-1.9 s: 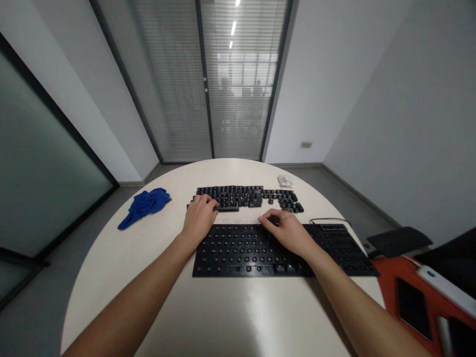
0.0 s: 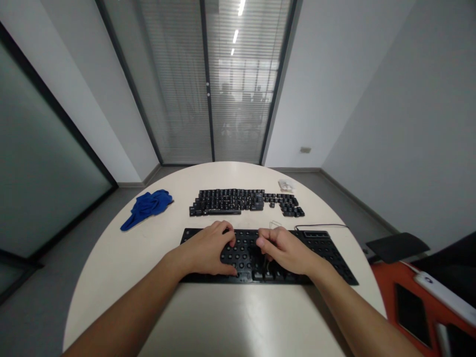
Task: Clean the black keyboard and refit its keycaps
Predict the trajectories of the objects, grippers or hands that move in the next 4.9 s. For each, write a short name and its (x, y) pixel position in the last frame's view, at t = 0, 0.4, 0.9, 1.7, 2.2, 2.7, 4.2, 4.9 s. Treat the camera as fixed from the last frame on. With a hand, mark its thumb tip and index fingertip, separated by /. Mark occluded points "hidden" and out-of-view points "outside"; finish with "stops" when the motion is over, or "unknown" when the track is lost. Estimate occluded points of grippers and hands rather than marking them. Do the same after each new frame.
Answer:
wire keycap puller: (268, 248) (253, 242) (260, 226) (262, 248) (265, 257) (267, 250) (270, 227) (271, 231)
black keycap: (257, 275) (257, 275) (257, 275) (257, 275) (257, 275) (257, 275) (254, 236) (252, 237)
left hand: (235, 273)/(234, 248) (247, 233)/(255, 223) (239, 224)/(241, 225) (248, 260)/(257, 243) (248, 260)/(257, 243) (248, 285)/(260, 245) (248, 240)/(250, 233) (246, 242)/(253, 235)
right hand: (254, 241)/(267, 254) (244, 252)/(253, 257) (262, 230)/(257, 226) (257, 245)/(254, 255) (262, 280)/(256, 274) (264, 269)/(258, 264) (260, 232)/(264, 229) (260, 236)/(256, 233)

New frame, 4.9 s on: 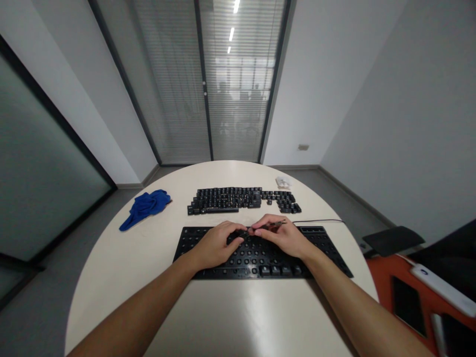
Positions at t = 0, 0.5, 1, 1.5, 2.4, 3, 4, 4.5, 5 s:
wire keycap puller: (266, 227) (266, 228) (266, 222) (260, 216) (261, 227) (259, 230) stops
black keycap: (245, 232) (246, 234) (244, 225) (239, 223) (243, 225) stops
left hand: (242, 238)/(249, 231) (245, 242)/(254, 234) (242, 231)/(245, 221) (241, 228)/(243, 217) (243, 231)/(244, 218) (244, 232)/(244, 227) (243, 230)/(244, 226) (241, 229)/(238, 224) (241, 225)/(242, 220)
right hand: (255, 232)/(252, 229) (254, 234)/(251, 233) (254, 225)/(252, 221) (256, 216)/(258, 213) (250, 232)/(246, 225) (250, 235)/(247, 229) (249, 235)/(247, 230) stops

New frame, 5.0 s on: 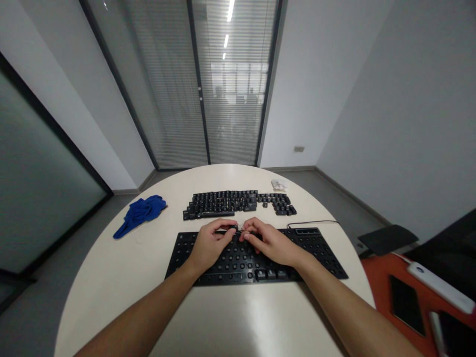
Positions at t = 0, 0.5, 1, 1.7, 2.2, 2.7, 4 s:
wire keycap puller: (251, 233) (254, 232) (258, 229) (256, 233) (257, 232) (254, 219) (249, 221)
black keycap: (236, 231) (230, 223) (240, 231) (242, 234) (243, 232) (245, 220) (237, 212)
left hand: (236, 229)/(237, 224) (231, 224)/(233, 219) (238, 237)/(238, 228) (243, 240)/(237, 217) (242, 235)/(243, 230) (240, 232)/(237, 229) (233, 223)/(229, 218)
right hand: (245, 235)/(242, 233) (245, 234)/(244, 230) (246, 231)/(245, 229) (242, 241)/(240, 233) (243, 239)/(241, 232) (248, 223)/(248, 218) (239, 225)/(235, 218)

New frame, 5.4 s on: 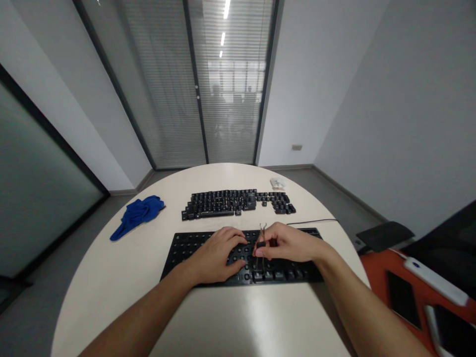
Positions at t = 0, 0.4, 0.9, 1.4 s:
left hand: (243, 263)/(249, 247) (243, 262)/(250, 248) (242, 264)/(250, 248) (246, 277)/(251, 248)
right hand: (256, 256)/(263, 261) (256, 266)/(259, 269) (262, 274)/(255, 267) (265, 261)/(258, 257)

